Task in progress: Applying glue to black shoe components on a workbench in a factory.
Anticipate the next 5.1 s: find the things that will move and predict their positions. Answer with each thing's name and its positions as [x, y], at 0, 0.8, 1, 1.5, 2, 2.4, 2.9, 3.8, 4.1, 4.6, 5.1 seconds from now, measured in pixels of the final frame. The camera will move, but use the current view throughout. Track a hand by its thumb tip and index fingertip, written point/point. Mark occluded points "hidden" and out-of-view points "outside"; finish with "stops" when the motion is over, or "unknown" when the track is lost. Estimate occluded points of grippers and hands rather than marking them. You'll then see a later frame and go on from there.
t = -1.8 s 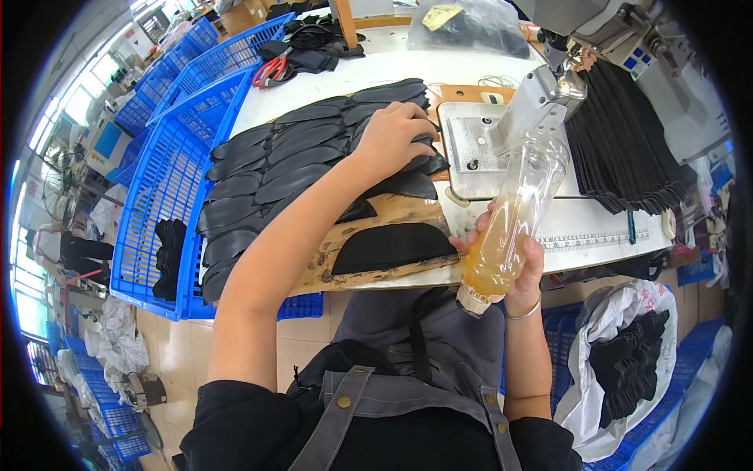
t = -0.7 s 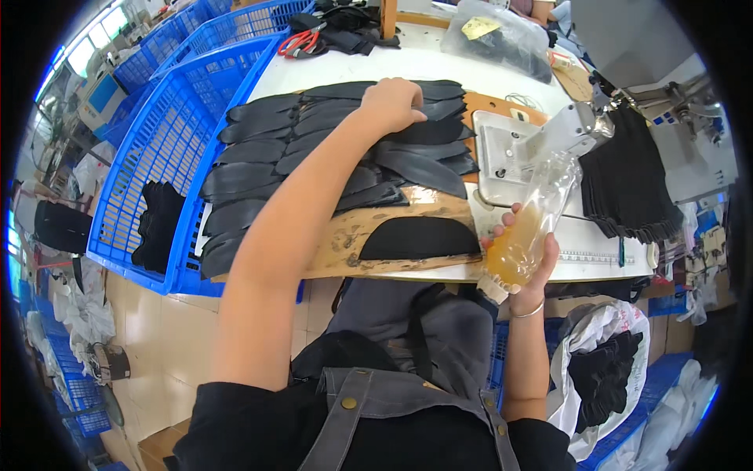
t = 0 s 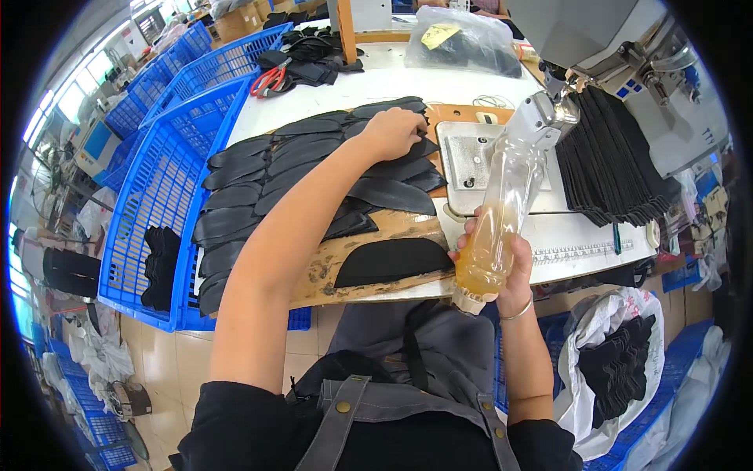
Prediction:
clear plastic bottle of yellow glue: [497, 224] [464, 153] [462, 153] [468, 157] [464, 157] [470, 154] [465, 159] [462, 160] [463, 160] [461, 161] [474, 163]
curved black shoe piece: [412, 146] [411, 152] [407, 153] [391, 154] [408, 147] [407, 145] [388, 142] [375, 144] [368, 142] [281, 138] [259, 126]
left hand: [418, 143]/[422, 132] [421, 143]/[417, 135] [418, 142]/[414, 134] [347, 133]/[344, 130] [407, 137]/[386, 146] [409, 133]/[403, 140] [371, 125]/[369, 131] [322, 134]/[320, 139] [304, 134]/[303, 137] [236, 122]/[246, 126] [232, 106]/[248, 107]
right hand: [520, 233]/[477, 209] [474, 143]/[446, 143] [473, 142]/[447, 146] [475, 143]/[447, 147] [471, 148]/[447, 150] [477, 151]/[450, 142] [471, 149]/[448, 151] [468, 148]/[444, 152] [467, 149]/[445, 154] [465, 150]/[444, 152] [483, 156]/[460, 159]

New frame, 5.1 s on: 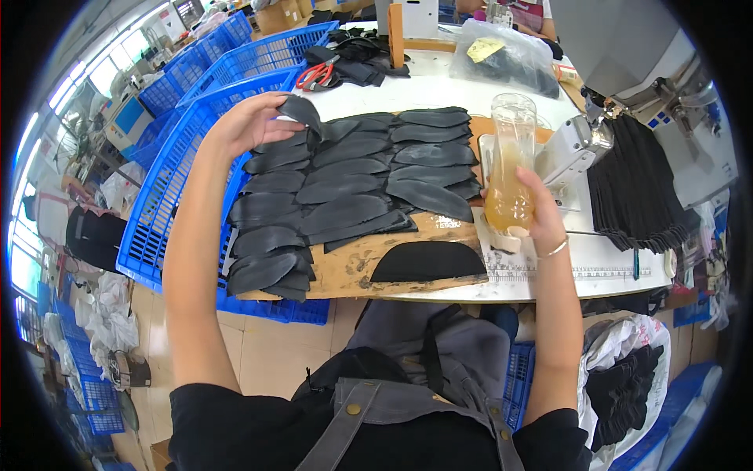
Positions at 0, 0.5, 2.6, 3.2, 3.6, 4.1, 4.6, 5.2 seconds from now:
clear plastic bottle of yellow glue: [511, 174] [640, 216] [608, 216] stops
curved black shoe piece: [306, 117] [311, 95] [230, 227] [241, 233] [287, 230] [340, 253] [391, 242] [419, 151]
curved black shoe piece: [434, 154] [434, 154] [419, 145] [423, 151] [400, 143] [423, 138] stops
left hand: [279, 95]/[294, 98] [277, 78]/[300, 78] [189, 221]/[201, 222] [210, 225]/[225, 220] [252, 212]/[281, 195] [318, 238]/[346, 211] [363, 230]/[396, 194] [403, 148]/[402, 154]
right hand: [518, 168]/[495, 169] [613, 224]/[608, 206] [447, 150]/[432, 143] [444, 138]/[445, 136] [408, 147]/[410, 136] [454, 161]/[453, 155] [387, 235]/[384, 217] [463, 131]/[465, 132]

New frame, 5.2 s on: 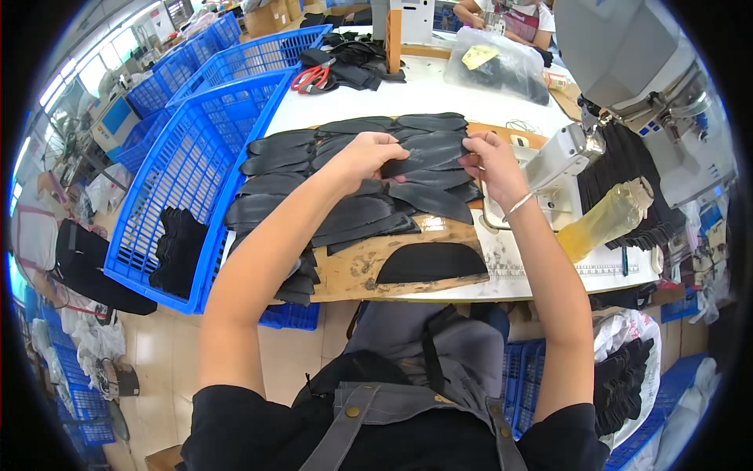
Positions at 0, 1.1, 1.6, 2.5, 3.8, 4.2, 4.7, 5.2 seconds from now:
clear plastic bottle of yellow glue: [606, 219] [606, 219] [606, 219] [603, 220] [578, 295] [620, 237] [574, 239] [581, 244]
curved black shoe piece: [425, 155] [436, 159] [434, 174] stops
left hand: [410, 153]/[407, 158] [407, 156]/[400, 151] [398, 167]/[391, 163] [422, 276]/[420, 277] [485, 330]/[490, 304] [393, 285]/[399, 266] [392, 288]/[391, 274] [391, 286]/[392, 272]
right hand: [467, 138]/[468, 139] [478, 160]/[481, 157] [480, 174]/[484, 175] [585, 239]/[620, 220] [597, 324]/[603, 262] [657, 243]/[642, 201] [616, 223]/[583, 197] [614, 252]/[596, 206]

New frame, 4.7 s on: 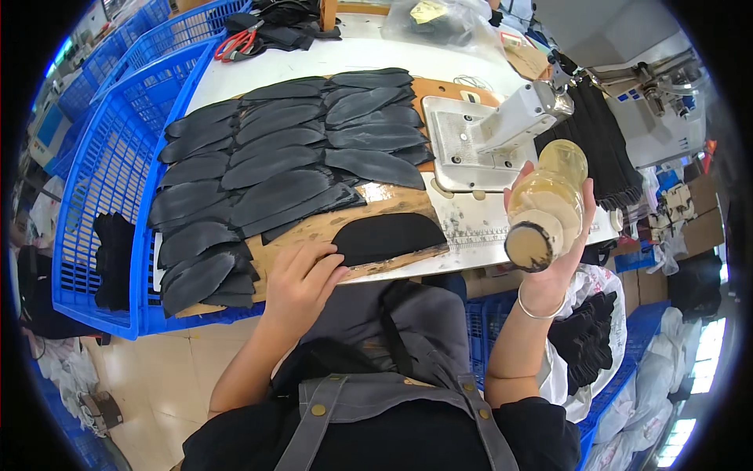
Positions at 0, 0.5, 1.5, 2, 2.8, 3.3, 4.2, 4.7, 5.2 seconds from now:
clear plastic bottle of yellow glue: [548, 206] [558, 212] [383, 167] [372, 190] [477, 180] [413, 184] [535, 218] [514, 216] [512, 218]
curved black shoe piece: [388, 237] [388, 237] [388, 237] [388, 237] [388, 237] [388, 237] [388, 237] [388, 237] [411, 238]
left hand: [341, 271]/[338, 257] [340, 270]/[339, 254] [338, 276]/[335, 260] [338, 276]/[332, 261] [333, 277]/[333, 260] [330, 276]/[331, 260] [418, 261]/[420, 231] [428, 253]/[439, 220] [423, 254]/[431, 227]
right hand: [591, 188]/[553, 160] [593, 220]/[567, 169] [370, 209]/[382, 142] [348, 246]/[361, 157] [439, 212]/[469, 155] [358, 263]/[368, 170] [562, 220]/[529, 188] [539, 218]/[509, 192] [538, 219]/[507, 193]

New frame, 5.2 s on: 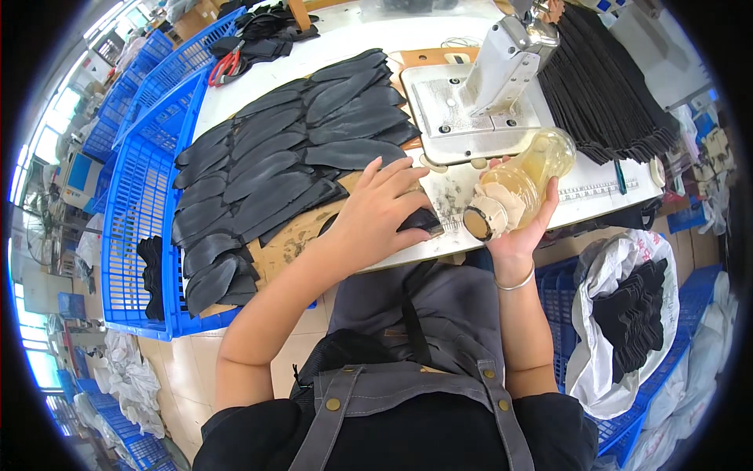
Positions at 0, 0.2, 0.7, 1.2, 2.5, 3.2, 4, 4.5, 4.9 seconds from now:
clear plastic bottle of yellow glue: [520, 185] [523, 186] [505, 183] [505, 186] [510, 184] [347, 155] [515, 167] [421, 182] [565, 178]
curved black shoe piece: [414, 220] [416, 220] [390, 223] [209, 176] [267, 118] stops
left hand: [421, 237]/[424, 207] [423, 238]/[419, 210] [423, 223]/[412, 207] [165, 153]/[180, 144] [299, 230]/[292, 200] [333, 280]/[323, 256] [329, 282]/[319, 257] [328, 283]/[318, 256] [356, 256]/[341, 232]
right hand: [555, 182]/[514, 156] [558, 185]/[513, 158] [541, 175]/[479, 167] [541, 175]/[478, 164] [547, 196]/[487, 158] [314, 245]/[307, 175] [440, 200]/[471, 134] [366, 260]/[350, 204] [560, 183]/[544, 141]

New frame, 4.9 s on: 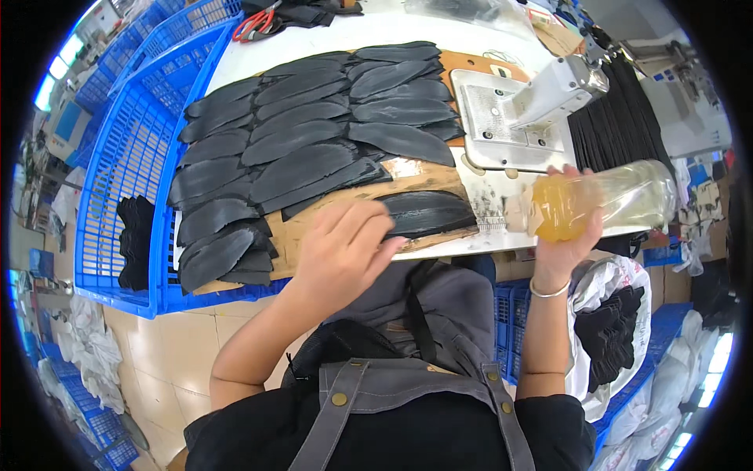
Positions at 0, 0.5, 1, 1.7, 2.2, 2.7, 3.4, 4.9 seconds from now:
clear plastic bottle of yellow glue: [591, 203] [549, 202] [535, 204] [528, 201] [525, 199] [534, 202] [429, 139] [558, 170]
curved black shoe piece: [424, 214] [424, 214] [429, 210] [226, 105] [314, 103] [301, 113] stops
left hand: [394, 245]/[386, 217] [451, 237]/[454, 191] [452, 226]/[439, 191] [214, 77]/[213, 86] [332, 95]/[310, 96] [347, 224]/[346, 191] [360, 266]/[353, 241] [354, 267]/[349, 242]
right hand: [589, 206]/[576, 167] [579, 208]/[543, 174] [564, 217]/[517, 177] [557, 211]/[512, 176] [555, 208]/[511, 176] [563, 211]/[518, 173] [364, 227]/[376, 153] [497, 212]/[520, 165]

